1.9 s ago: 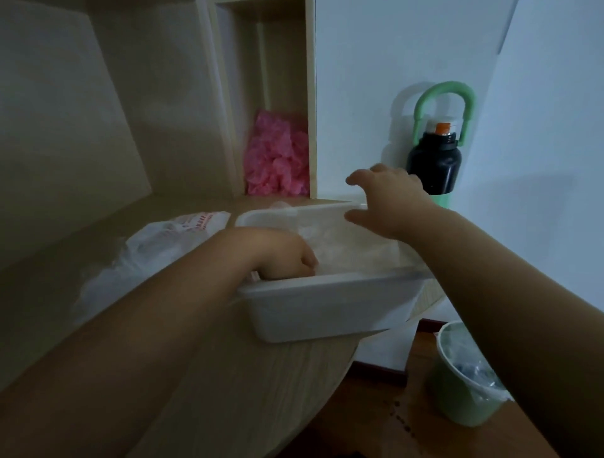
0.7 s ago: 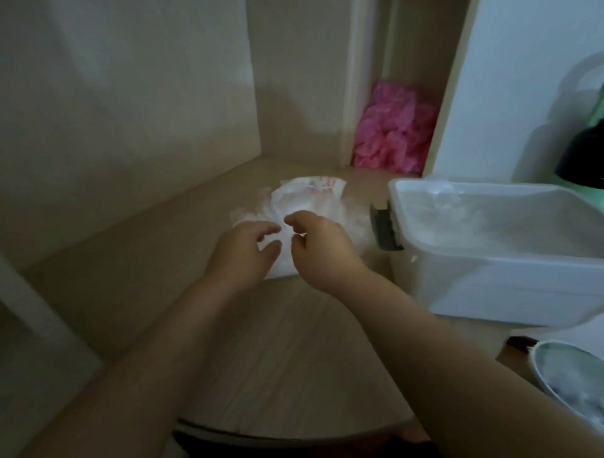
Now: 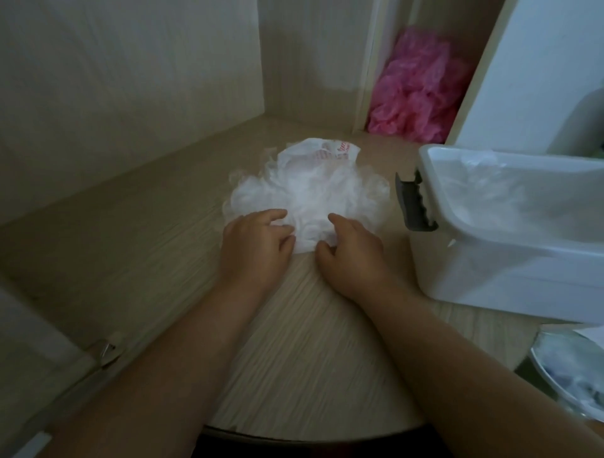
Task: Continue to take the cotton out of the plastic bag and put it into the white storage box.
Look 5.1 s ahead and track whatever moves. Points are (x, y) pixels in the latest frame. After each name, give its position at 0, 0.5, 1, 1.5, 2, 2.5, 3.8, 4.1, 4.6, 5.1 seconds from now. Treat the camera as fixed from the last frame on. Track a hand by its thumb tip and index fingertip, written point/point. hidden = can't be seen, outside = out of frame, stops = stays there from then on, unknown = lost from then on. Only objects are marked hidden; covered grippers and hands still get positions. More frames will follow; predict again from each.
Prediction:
translucent plastic glove: (304, 203) (302, 194) (292, 201) (312, 164) (449, 163) (497, 138) (519, 214) (487, 213) hidden hidden
left hand: (292, 233)/(291, 231) (278, 210)/(274, 211) (252, 185)/(258, 187) (292, 148)/(266, 118) (503, 71)/(461, 28) (429, 44)/(429, 41) (486, 227)/(476, 216) (456, 149)/(449, 138) (290, 226)/(278, 200) (278, 236)/(280, 234)
right hand: (319, 236)/(329, 207) (307, 231)/(348, 193) (305, 212)/(310, 213) (343, 136)/(350, 147) (456, 76)/(447, 72) (546, 107)/(561, 106) (534, 209)/(526, 183) (450, 152)/(447, 133) (320, 225)/(318, 195) (321, 234)/(327, 206)

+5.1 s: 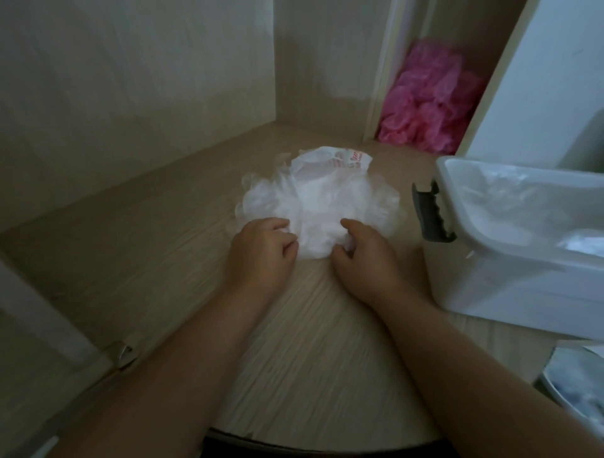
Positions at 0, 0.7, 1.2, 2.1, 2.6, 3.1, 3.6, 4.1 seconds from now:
translucent plastic glove: (311, 212) (290, 197) (322, 182) (575, 198) (542, 224) (520, 226) hidden hidden
left hand: (291, 242)/(293, 240) (244, 178)/(242, 177) (296, 193)/(246, 154) (565, 184)/(559, 164) (511, 249)/(505, 241) (485, 137)/(491, 118) (299, 228)/(285, 200) (300, 237)/(298, 236)
right hand: (334, 242)/(340, 213) (305, 242)/(354, 192) (337, 166)/(369, 110) outside (556, 257)/(544, 228) (502, 157)/(481, 135) (328, 230)/(328, 202) (330, 238)/(342, 210)

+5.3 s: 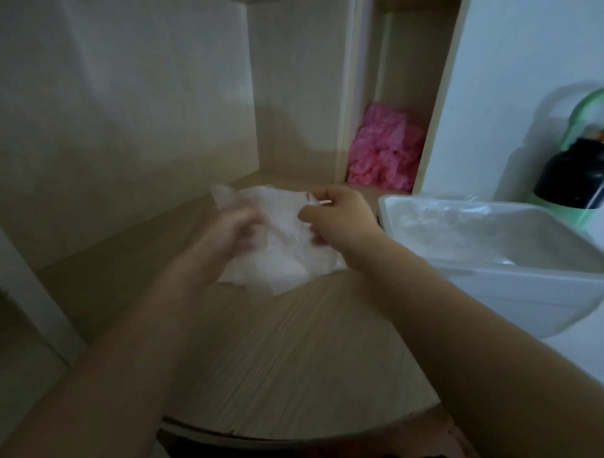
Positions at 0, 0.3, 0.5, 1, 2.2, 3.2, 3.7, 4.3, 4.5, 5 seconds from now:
translucent plastic glove: (274, 231) (287, 182) (324, 164) (456, 213) (430, 249) hidden hidden hidden hidden hidden
translucent plastic glove: hidden hidden hidden hidden hidden (279, 238) (278, 233) (262, 218) (272, 214) (295, 231)
left hand: (274, 213)/(277, 209) (282, 174)/(288, 176) (314, 174)/(322, 176) (401, 162)/(408, 155) (377, 199)/(377, 193) (270, 257)/(258, 245) (261, 244)/(263, 243) (229, 207)/(237, 212) (254, 227)/(240, 221) (262, 180)/(272, 182)
right hand: (300, 210)/(302, 194) (324, 148)/(362, 149) (344, 174)/(345, 171) (507, 217)/(522, 211) (384, 197)/(379, 192) (301, 256)/(299, 239) (286, 262)/(307, 230) (262, 241)/(283, 219) (277, 222)/(277, 209) (322, 196)/(319, 188)

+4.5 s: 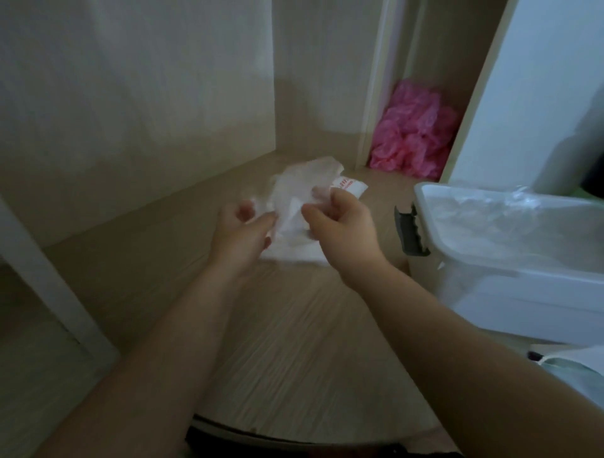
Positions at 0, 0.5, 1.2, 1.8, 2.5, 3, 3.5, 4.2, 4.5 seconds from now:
translucent plastic glove: (297, 198) (325, 218) (524, 229) (516, 242) hidden hidden hidden hidden hidden
translucent plastic glove: hidden hidden hidden hidden hidden (304, 221) (301, 220) (275, 220) (283, 223)
left hand: (277, 211)/(261, 204) (290, 160)/(303, 163) (510, 228)/(505, 205) (514, 256)/(506, 237) (294, 226)/(295, 212) (290, 242)/(273, 234) (284, 235)/(286, 234) (250, 189)/(263, 189) (263, 198)/(274, 196)
right hand: (304, 207)/(305, 192) (359, 181)/(357, 171) outside (534, 268)/(517, 249) (320, 224)/(314, 202) (323, 256)/(333, 230) (305, 266)/(329, 231) (306, 214)/(319, 197) (312, 199)/(308, 202)

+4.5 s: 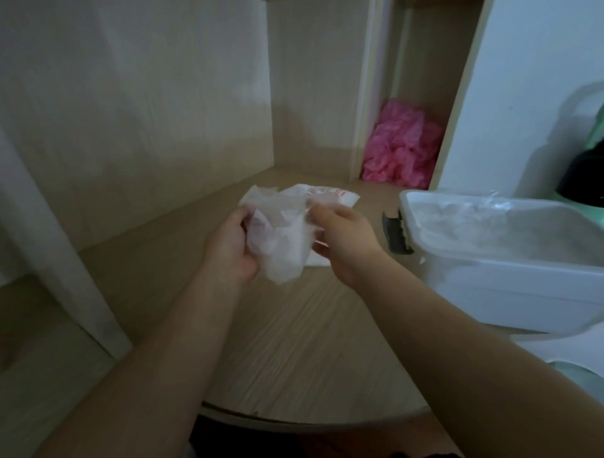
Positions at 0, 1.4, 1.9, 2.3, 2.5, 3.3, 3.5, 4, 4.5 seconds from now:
translucent plastic glove: (280, 229) (496, 228) (481, 239) hidden hidden hidden hidden hidden hidden
translucent plastic glove: hidden hidden hidden hidden hidden (294, 234) (295, 230) (281, 219) (297, 201)
left hand: (262, 208)/(271, 206) (487, 258)/(476, 235) (487, 252)/(474, 232) (342, 178)/(339, 172) (286, 215)/(283, 204) (282, 252)/(284, 252) (283, 246)/(283, 249) (241, 203)/(247, 206) (268, 168)/(234, 178)
right hand: (304, 206)/(302, 209) (525, 197)/(541, 171) (493, 248)/(494, 224) (366, 184)/(367, 167) (309, 207)/(303, 191) (309, 260)/(320, 237) (307, 258)/(325, 231) (298, 245)/(330, 219) (310, 168)/(315, 181)

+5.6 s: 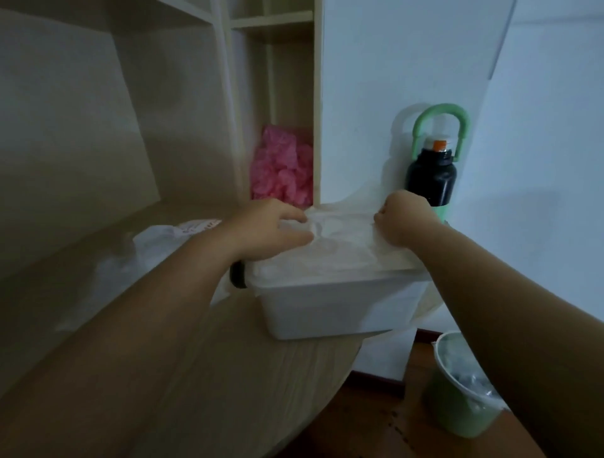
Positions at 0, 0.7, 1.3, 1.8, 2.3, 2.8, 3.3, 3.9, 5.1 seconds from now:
translucent plastic glove: (340, 238) (336, 258) hidden hidden hidden hidden hidden hidden hidden
translucent plastic glove: hidden hidden hidden hidden (160, 276) (150, 276) (114, 275) (104, 287) (166, 243)
left hand: (312, 234)/(308, 215) (324, 284)/(324, 286) (228, 220)/(236, 210) (136, 294)/(135, 272) (142, 303)/(136, 292) (131, 306)/(136, 304) (52, 288)/(52, 289) (74, 286)/(85, 279) (93, 205)/(72, 195)
right hand: (385, 216)/(387, 222) (355, 280)/(352, 265) (236, 221)/(242, 214) (166, 289)/(172, 274) (181, 302)/(190, 280) (163, 313)/(186, 275) (158, 317)/(183, 278) (113, 267)/(102, 265) (210, 204)/(214, 228)

